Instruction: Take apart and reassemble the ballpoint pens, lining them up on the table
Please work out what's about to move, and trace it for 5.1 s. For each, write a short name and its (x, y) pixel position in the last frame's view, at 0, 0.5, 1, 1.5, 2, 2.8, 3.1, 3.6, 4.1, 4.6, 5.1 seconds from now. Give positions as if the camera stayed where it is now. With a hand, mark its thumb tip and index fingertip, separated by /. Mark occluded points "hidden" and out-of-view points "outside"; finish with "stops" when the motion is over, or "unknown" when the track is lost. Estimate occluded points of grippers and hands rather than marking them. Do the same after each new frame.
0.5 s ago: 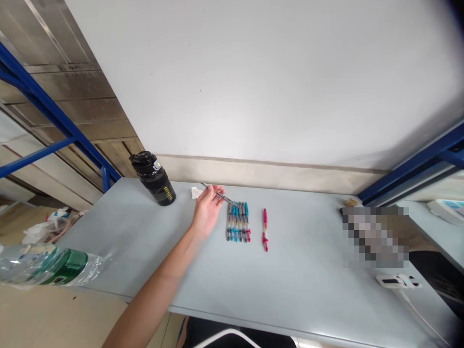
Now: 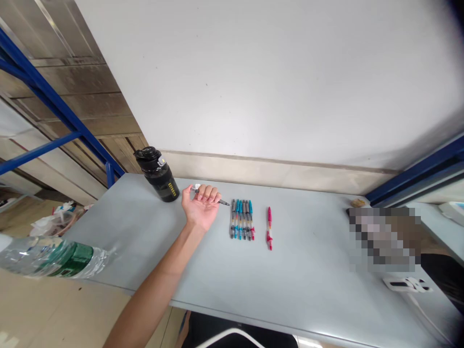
black-grip clear ballpoint pen: (210, 196) (211, 195) (234, 199) (261, 205) (273, 218) (274, 232) stops
black-grip clear ballpoint pen: (232, 219) (232, 219) (232, 219) (232, 219) (232, 219) (232, 219) (232, 219) (231, 221) (243, 200) (256, 209) (254, 211)
left hand: (191, 181)/(198, 200) (193, 179)/(200, 197) (228, 188)/(230, 191) (257, 217)/(259, 210) (251, 217)/(254, 205) (233, 208)/(237, 205) (231, 208)/(235, 207) (233, 209)/(232, 205) (232, 191)/(233, 189) (248, 203)/(250, 199) (246, 202)/(246, 201)

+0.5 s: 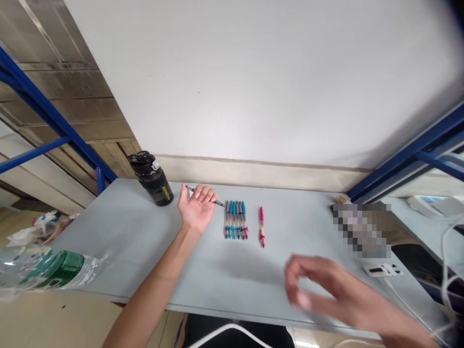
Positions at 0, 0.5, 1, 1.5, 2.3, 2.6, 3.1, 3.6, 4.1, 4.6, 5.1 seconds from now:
black-grip clear ballpoint pen: (205, 196) (227, 199) (252, 204) (265, 217) (266, 231) stops
black-grip clear ballpoint pen: (226, 220) (226, 220) (226, 220) (226, 220) (226, 220) (226, 220) (225, 222) (236, 200) (248, 207) stops
left hand: (187, 181)/(195, 199) (221, 189)/(224, 192) (249, 215)/(251, 209) (244, 216)/(247, 205) (227, 209)/(230, 206) (225, 209)/(229, 208) (227, 210)/(226, 206) (225, 192)/(226, 190) (241, 202)/(242, 199) (239, 201)/(239, 201) (242, 203)/(239, 202)
right hand: (229, 236)/(229, 232) (239, 210)/(244, 222) (265, 193)/(261, 205) (274, 200)/(284, 209) (262, 207)/(271, 222) (259, 209)/(269, 221) (259, 209)/(269, 220) (261, 200)/(267, 208) (250, 212)/(246, 219) (247, 215)/(249, 224) (247, 215)/(248, 220)

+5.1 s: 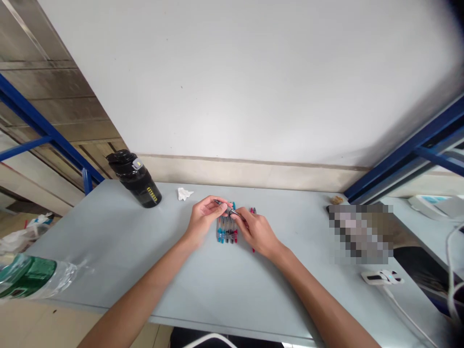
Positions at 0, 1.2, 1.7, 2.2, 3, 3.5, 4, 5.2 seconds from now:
left hand: (227, 205)/(226, 204) (223, 200)/(212, 208) (226, 201)/(217, 208) (224, 201)/(222, 202) (217, 195)/(213, 203) (205, 189)/(204, 195) (217, 194)/(214, 198) (230, 208)/(229, 199)
right hand: (234, 217)/(236, 222) (231, 221)/(232, 218) (236, 218)/(237, 219) (236, 215)/(230, 209) (238, 213)/(233, 212) (239, 211)/(236, 211) (239, 212)/(235, 213) (236, 215)/(236, 216)

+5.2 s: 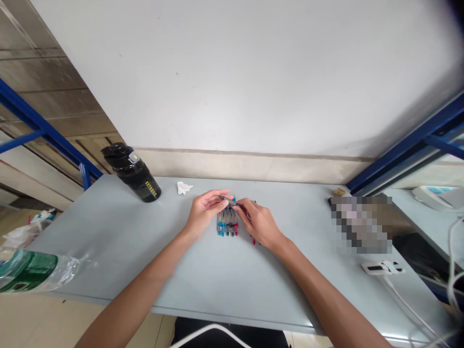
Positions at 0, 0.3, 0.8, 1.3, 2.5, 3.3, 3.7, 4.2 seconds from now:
left hand: (230, 201)/(229, 193) (229, 199)/(228, 195) (228, 200)/(225, 195) (229, 204)/(225, 195) (229, 199)/(227, 200) (229, 202)/(230, 200) (227, 199)/(226, 201) (227, 199)/(226, 197)
right hand: (237, 208)/(237, 209) (236, 208)/(236, 209) (236, 208)/(236, 209) (236, 208)/(237, 209) (236, 208)/(237, 209) (237, 205)/(240, 218) (234, 208)/(239, 218) (250, 192)/(246, 199)

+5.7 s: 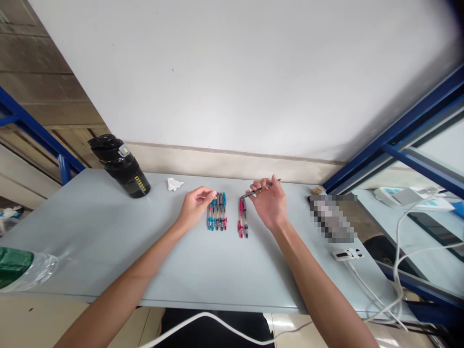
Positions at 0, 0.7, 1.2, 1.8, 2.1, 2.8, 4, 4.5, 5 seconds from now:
black-grip clear ballpoint pen: (261, 189) (250, 215) (250, 220) (251, 232) stops
blue-grip clear ballpoint pen: (210, 214) (210, 214) (210, 214) (205, 212) (203, 207) (230, 198) (233, 199) (230, 198) (224, 191)
left hand: (216, 193)/(216, 196) (213, 201)/(213, 199) (211, 202)/(213, 198) (208, 202)/(209, 199) (210, 199)/(209, 192) (219, 193)/(222, 188) (221, 194)/(219, 194) (212, 187)/(207, 199) (199, 180)/(199, 186)
right hand: (275, 173)/(265, 188) (251, 224)/(248, 221) (254, 228)/(247, 217) (237, 201)/(236, 198) (234, 201)/(234, 201) (236, 206)/(228, 208) (235, 201)/(240, 215) (236, 204)/(236, 205) (239, 201)/(232, 201)

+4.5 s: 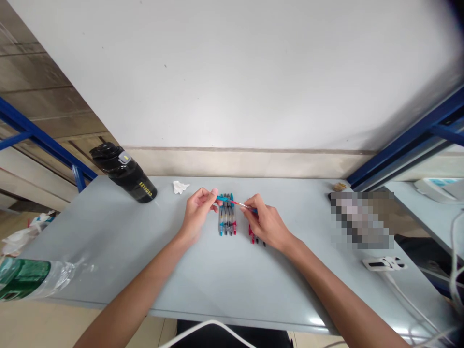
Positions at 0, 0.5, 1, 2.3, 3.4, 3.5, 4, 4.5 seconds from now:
blue-grip clear ballpoint pen: (236, 203) (229, 196) (228, 196) (240, 206) stops
left hand: (217, 191)/(212, 203) (202, 184)/(204, 190) (201, 184)/(203, 189) (229, 201)/(230, 200) stops

